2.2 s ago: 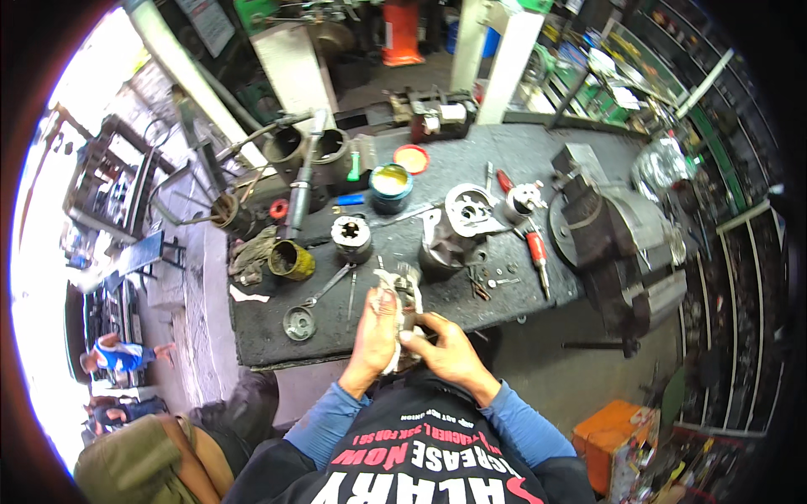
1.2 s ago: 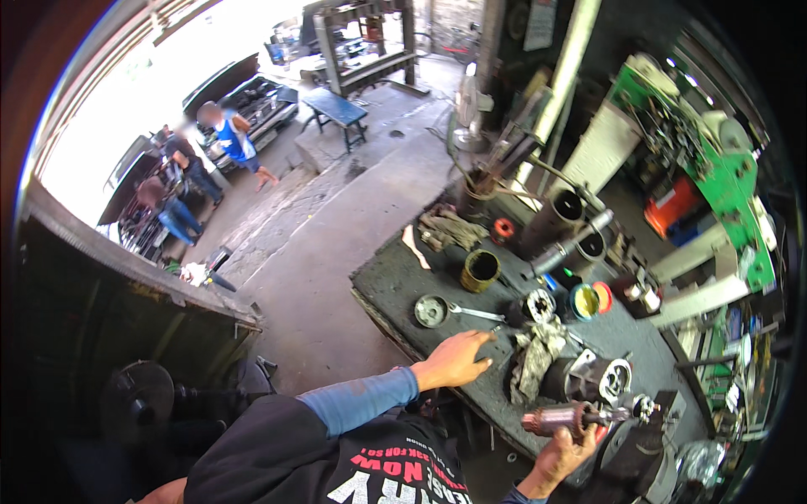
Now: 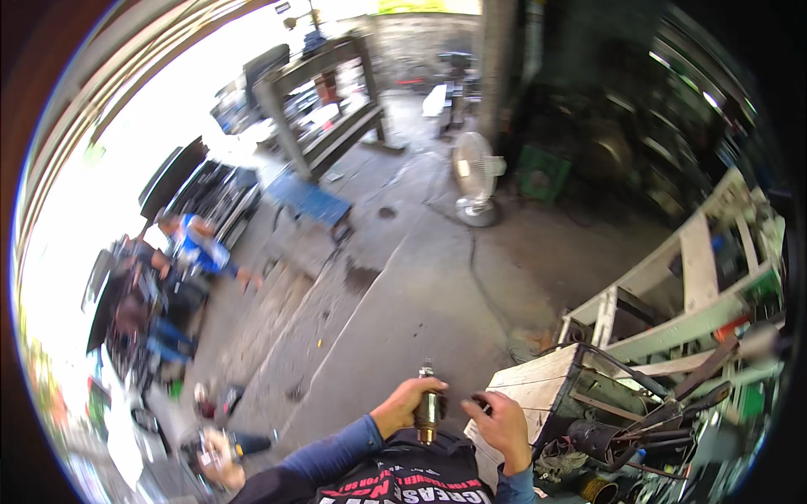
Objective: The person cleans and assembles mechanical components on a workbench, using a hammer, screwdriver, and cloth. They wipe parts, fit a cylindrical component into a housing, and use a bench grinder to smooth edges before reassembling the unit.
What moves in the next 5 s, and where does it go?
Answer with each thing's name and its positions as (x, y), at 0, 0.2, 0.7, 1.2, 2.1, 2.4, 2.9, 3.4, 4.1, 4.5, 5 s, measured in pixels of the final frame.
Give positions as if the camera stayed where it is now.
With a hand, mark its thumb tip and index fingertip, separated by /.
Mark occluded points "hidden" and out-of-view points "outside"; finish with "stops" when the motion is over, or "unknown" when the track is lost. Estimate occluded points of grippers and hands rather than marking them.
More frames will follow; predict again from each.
metal motor armature with copper end: (427, 406) (412, 313) (478, 167) (584, 157) (637, 193) (637, 203) (547, 241) (444, 353) outside outside outside
dark sandpaper strip: hidden hidden hidden hidden (681, 213) (621, 180) (530, 213) hidden hidden hidden hidden
left hand: (442, 383)/(442, 390) (419, 284)/(424, 295) (483, 167)/(483, 174) (593, 155)/(590, 158) (650, 200)/(646, 200) (654, 214)/(649, 214) (566, 260)/(558, 263) (442, 380)/(441, 384) outside outside outside
right hand: (462, 406)/(474, 398) (483, 318)/(494, 308) (529, 234)/(535, 243) (701, 231)/(706, 229) (686, 215)/(692, 223) (626, 183)/(627, 194) (526, 217)/(519, 224) (442, 326)/(423, 340) (384, 493)/(379, 490) outside outside

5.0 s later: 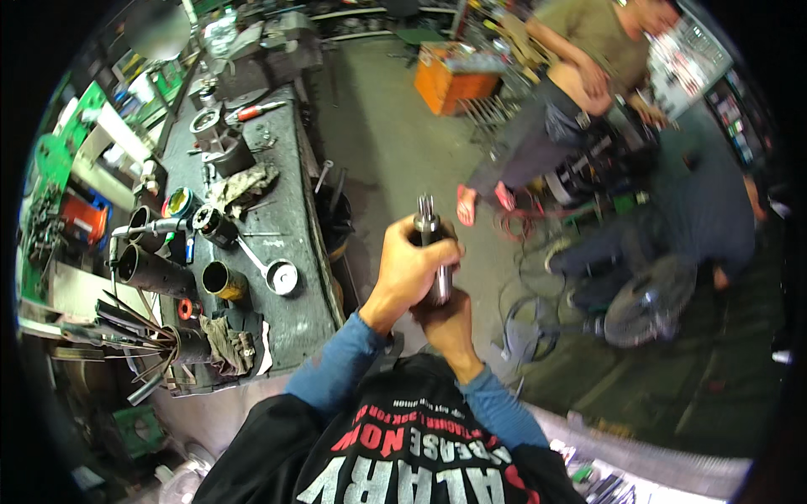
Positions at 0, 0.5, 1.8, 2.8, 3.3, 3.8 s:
metal motor armature with copper end: (436, 268) (403, 156) (293, 77) (247, 116) (241, 100) (227, 131)
left hand: (458, 247)/(451, 241) (408, 125)/(408, 128) (296, 57)/(288, 60) (239, 98)/(224, 109) (234, 82)/(224, 91) (208, 118)/(202, 128)
right hand: (404, 304)/(414, 303) (409, 207)/(402, 204) (314, 91)/(311, 99) (278, 130)/(279, 129) (275, 108)/(277, 113) (254, 140)/(247, 134)

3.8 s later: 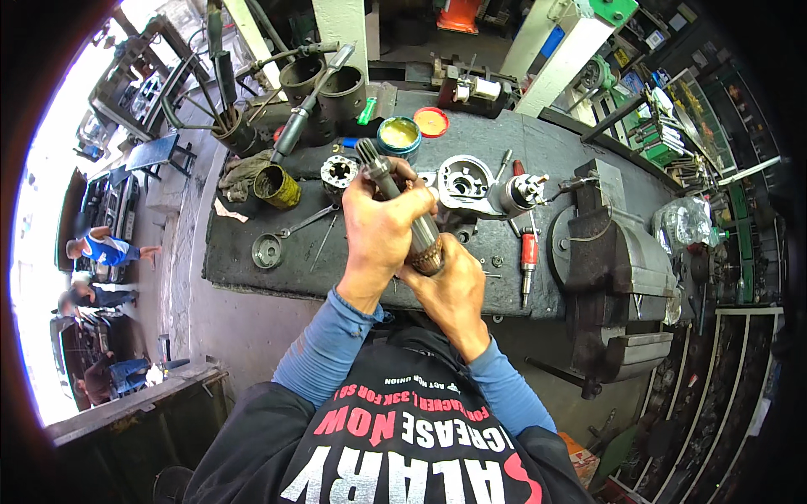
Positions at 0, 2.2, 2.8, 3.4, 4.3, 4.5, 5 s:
metal motor armature with copper end: (414, 227) (398, 277) (454, 283) (436, 275) (487, 292) (481, 297) (460, 168)
left hand: (430, 195)/(414, 183) (370, 231)/(404, 203) (469, 222)/(480, 205) (470, 222)/(468, 211) (501, 226)/(505, 224) (473, 235)/(490, 247) (378, 174)/(424, 185)
right hand: (400, 266)/(426, 254) (542, 268)/(599, 230) (492, 360)/(487, 368) (516, 333)/(510, 332) (494, 323)/(504, 303) (468, 330)/(518, 284) (420, 176)/(447, 148)

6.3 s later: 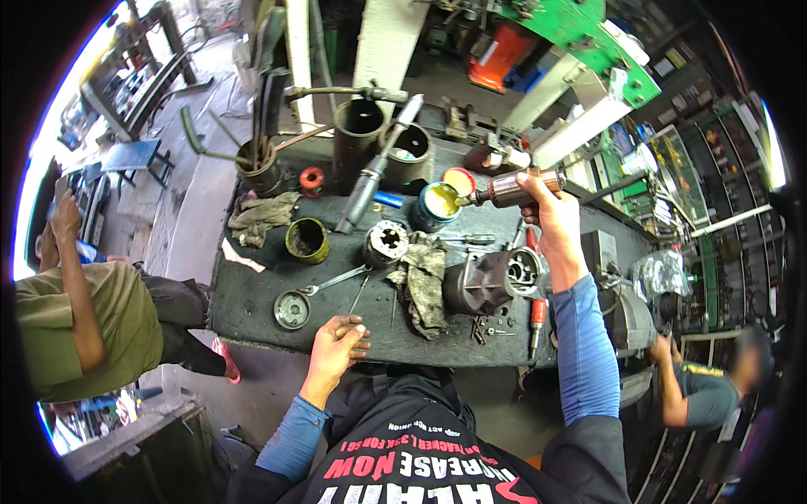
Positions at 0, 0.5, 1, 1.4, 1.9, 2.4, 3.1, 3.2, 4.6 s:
metal motor armature with copper end: (514, 189) (577, 267) (550, 265) (540, 267) stops
dirty white rag: (422, 280) (422, 280) (422, 280) (422, 280) (422, 280) (422, 280) (422, 280) (419, 260) (394, 301)
black cylindrical motor casing: (386, 244) (386, 244) (386, 244) (386, 244) (386, 244) (386, 244) (375, 240) (373, 239) (365, 336)
left hand: (361, 327)/(361, 321) (500, 316)/(493, 237) (504, 300)/(503, 245) (507, 302)/(505, 245) (508, 302)/(507, 248) (511, 305)/(507, 243) (398, 259)/(365, 224) (396, 258)/(365, 227) (381, 346)/(359, 314)
right hand: (522, 178)/(521, 184) (569, 268)/(575, 257) (538, 274)/(550, 263) (541, 281)/(557, 258) (549, 282)/(545, 251) (641, 305)/(628, 287) (415, 325)/(425, 293) (411, 308)/(416, 290) (388, 316)/(391, 305)

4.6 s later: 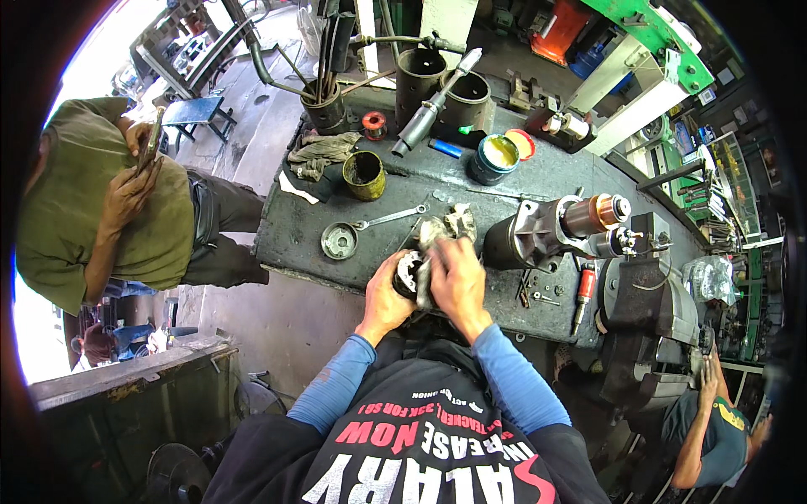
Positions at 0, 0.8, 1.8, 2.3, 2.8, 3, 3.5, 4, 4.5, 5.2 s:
dirty white rag: (443, 239) (463, 259) (448, 265) (466, 265) (463, 267) (474, 255) (479, 254) (448, 228) (444, 249) (441, 267)
black cylindrical motor casing: (409, 277) (401, 265) (422, 262) (401, 271) (409, 287) (409, 291) (418, 283) (427, 275) (410, 276) (396, 257)
left hand: (423, 290)/(406, 254) (379, 242)/(397, 237) (417, 245)/(422, 229) (362, 241)/(419, 242) (374, 252)/(437, 263) (376, 256)/(440, 269) (410, 267)/(424, 265) (425, 267)/(431, 248) (391, 247)/(414, 246) (379, 236)/(390, 226)
right hand: (434, 256)/(438, 245) (463, 268)/(471, 253) (448, 244)/(444, 240) (493, 247)/(475, 237) (467, 231)/(457, 238) (506, 233)/(480, 223) (509, 227)/(493, 221) (453, 238)/(439, 233) (435, 262)/(436, 245) (442, 263)/(453, 247)

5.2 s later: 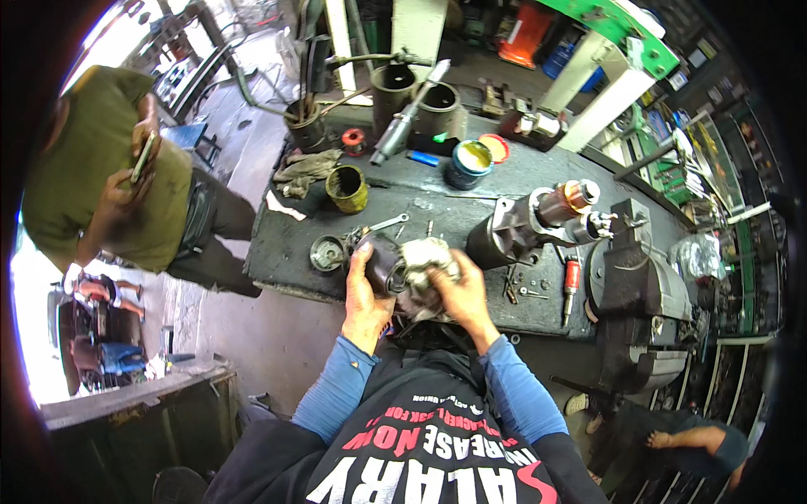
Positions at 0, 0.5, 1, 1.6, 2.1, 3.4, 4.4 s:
dirty white rag: (426, 270) (420, 247) (389, 301) hidden hidden hidden hidden
black cylindrical motor casing: (382, 263) (363, 323) (331, 381) (182, 382) (129, 316) (156, 126) (230, 31)
left hand: (364, 244)/(375, 234) (361, 325)/(370, 285) (321, 396)/(333, 351) (174, 380)/(182, 367) (123, 309)/(133, 307) (155, 121)/(162, 121) (228, 28)/(235, 28)
right hand: (427, 266)/(437, 250) (413, 294)/(415, 263) (350, 385)/(330, 324) (224, 348)/(227, 335) (154, 293)/(160, 288) (180, 116)/(183, 117) (249, 22)/(249, 24)

